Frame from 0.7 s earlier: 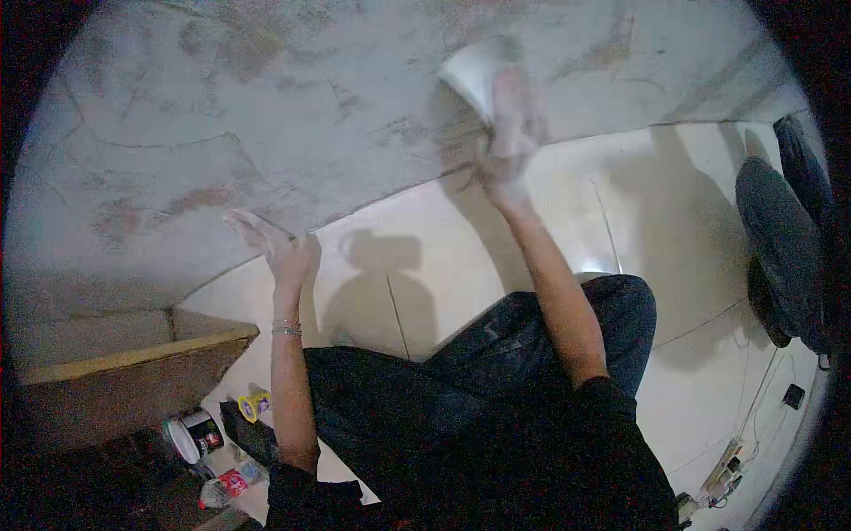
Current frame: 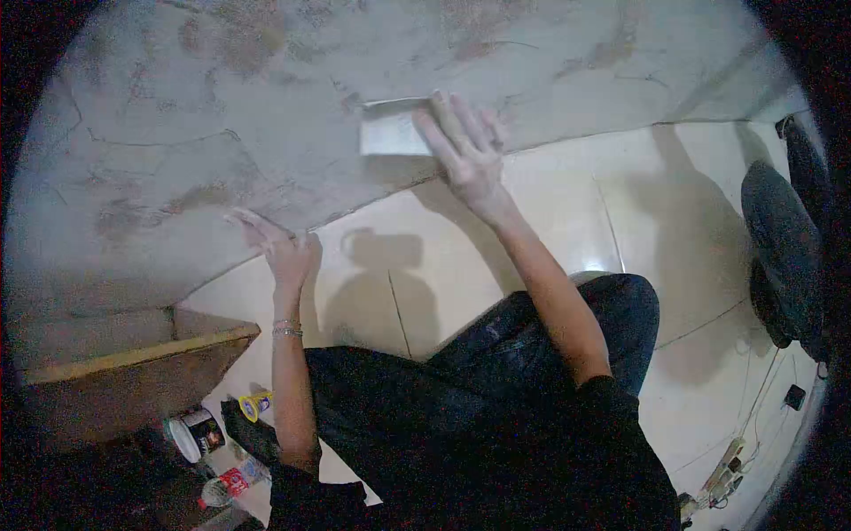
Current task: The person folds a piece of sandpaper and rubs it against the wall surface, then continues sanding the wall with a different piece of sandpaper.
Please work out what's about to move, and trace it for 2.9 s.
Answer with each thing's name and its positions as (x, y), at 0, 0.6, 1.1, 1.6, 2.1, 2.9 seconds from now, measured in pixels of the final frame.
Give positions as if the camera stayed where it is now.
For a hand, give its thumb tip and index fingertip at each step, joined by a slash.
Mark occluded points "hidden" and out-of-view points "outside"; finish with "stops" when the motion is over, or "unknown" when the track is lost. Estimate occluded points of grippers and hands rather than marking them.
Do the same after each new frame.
folded white sandpaper sheet: (403, 126) (584, 41) (538, 64) (477, 90) (476, 87) (440, 105)
left hand: (304, 232)/(291, 214) (303, 236)/(249, 215) (301, 230)/(244, 212) (304, 234)/(251, 210) stops
right hand: (447, 136)/(424, 110) (579, 81)/(592, 55) (507, 79)/(517, 63) (485, 121)/(472, 87) (472, 125)/(458, 98) (448, 139)/(434, 120)

